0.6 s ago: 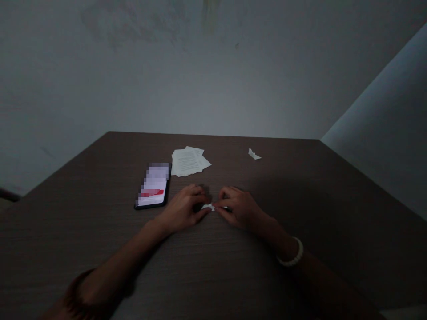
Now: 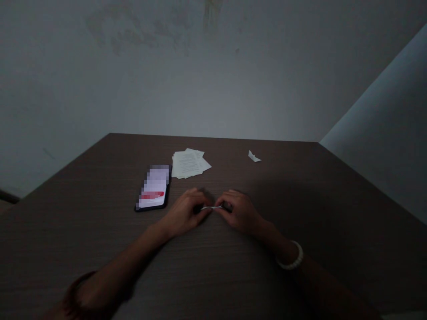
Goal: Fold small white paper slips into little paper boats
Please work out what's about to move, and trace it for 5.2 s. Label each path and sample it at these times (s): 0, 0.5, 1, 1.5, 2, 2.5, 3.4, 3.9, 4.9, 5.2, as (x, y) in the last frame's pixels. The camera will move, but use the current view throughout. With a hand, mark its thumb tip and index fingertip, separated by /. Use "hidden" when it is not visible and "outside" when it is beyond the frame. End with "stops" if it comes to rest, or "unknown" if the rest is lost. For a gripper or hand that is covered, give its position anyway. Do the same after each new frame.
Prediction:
left hand: (211, 209)/(210, 211) (211, 209)/(211, 215) (213, 207)/(213, 215) (211, 208)/(212, 214) (211, 209)/(213, 214) (207, 213)/(206, 214) (211, 215)/(209, 223) (213, 216)/(208, 222) (217, 219)/(214, 214) (218, 220)/(214, 213)
right hand: (216, 209)/(217, 209) (215, 210)/(214, 210) (217, 208)/(215, 209) (215, 206)/(214, 208) (216, 207)/(215, 206) (218, 207)/(217, 209) (216, 203)/(218, 204) (221, 200)/(221, 201) (219, 201)/(223, 202) (222, 200)/(225, 201)

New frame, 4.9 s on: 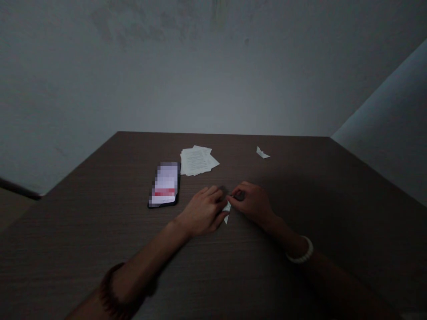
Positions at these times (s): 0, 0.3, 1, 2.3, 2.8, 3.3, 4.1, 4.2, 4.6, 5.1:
left hand: (229, 213)/(225, 209) (230, 214)/(225, 208) (223, 212)/(227, 205) (222, 210)/(223, 210) (223, 210)/(220, 213) (222, 206)/(224, 201) stops
right hand: (229, 197)/(233, 197) (232, 195)/(235, 196) (235, 201)/(228, 202) (231, 205)/(229, 205) (230, 208)/(227, 207) (229, 207)/(227, 202) (228, 205)/(229, 208) stops

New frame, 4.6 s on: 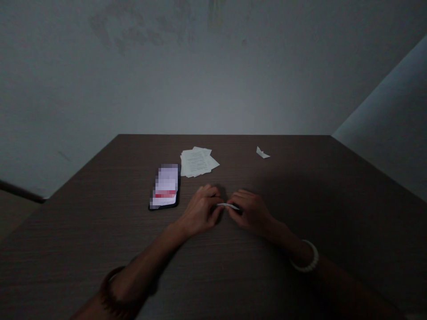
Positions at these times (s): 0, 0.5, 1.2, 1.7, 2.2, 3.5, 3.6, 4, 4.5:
left hand: (224, 207)/(224, 210) (222, 207)/(222, 211) (221, 204)/(222, 210) (220, 206)/(223, 206) (220, 211)/(219, 212) (219, 212)/(214, 217) (219, 212)/(213, 217) (220, 211)/(215, 216) (220, 207)/(223, 207)
right hand: (228, 207)/(229, 209) (229, 207)/(229, 208) (230, 205)/(229, 206) (231, 203)/(230, 202) (231, 205)/(226, 204) (234, 205)/(223, 203) stops

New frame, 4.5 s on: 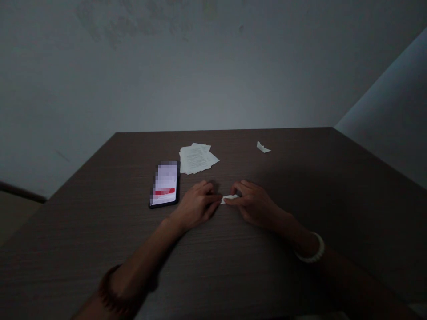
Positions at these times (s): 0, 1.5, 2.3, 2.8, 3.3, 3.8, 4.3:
left hand: (219, 202)/(222, 202) (221, 201)/(225, 196) (219, 201)/(227, 198) (216, 198)/(226, 197) (221, 195)/(226, 200) (215, 197)/(223, 194) (210, 195)/(215, 188)
right hand: (237, 201)/(223, 202) (232, 195)/(231, 196) (233, 198)/(229, 197) (233, 197)/(228, 196) (233, 196)/(230, 197) (231, 196)/(227, 196) (230, 195)/(223, 192)

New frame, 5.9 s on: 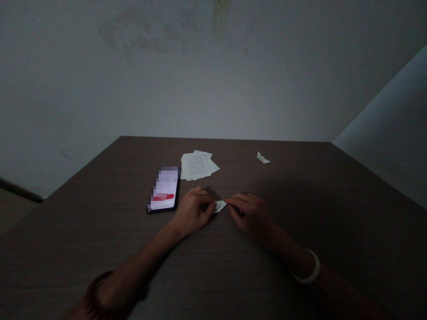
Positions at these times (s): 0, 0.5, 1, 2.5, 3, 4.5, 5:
folded white paper boat: (220, 206) (220, 206) (221, 207) (220, 207) (221, 205) (218, 192) (257, 166)
left hand: (216, 203)/(216, 210) (216, 204)/(216, 209) (218, 207)/(216, 212) (216, 203)/(214, 212) (216, 204)/(211, 214) (215, 193)/(215, 190) (215, 203)/(216, 202)
right hand: (231, 206)/(223, 201) (230, 208)/(226, 207) (228, 206)/(225, 203) (225, 206)/(225, 213) (224, 204)/(225, 209) (231, 201)/(225, 201) (267, 169)/(264, 169)

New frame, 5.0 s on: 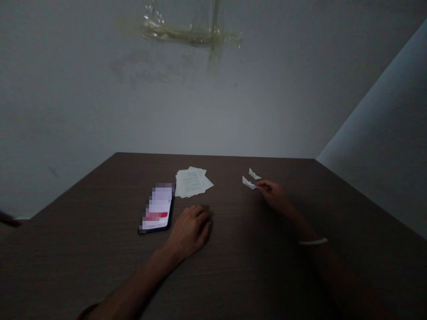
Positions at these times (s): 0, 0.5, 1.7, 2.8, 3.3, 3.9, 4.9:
flat white printed paper slip: (190, 182) (190, 182) (190, 182) (189, 182) (189, 181) (192, 182) (212, 214)
right hand: (258, 187)/(256, 186) (259, 182)/(257, 180) (207, 186)/(204, 182) (199, 189)/(196, 184) (198, 186)/(198, 188) (205, 186)/(205, 190) (225, 225)/(222, 225)

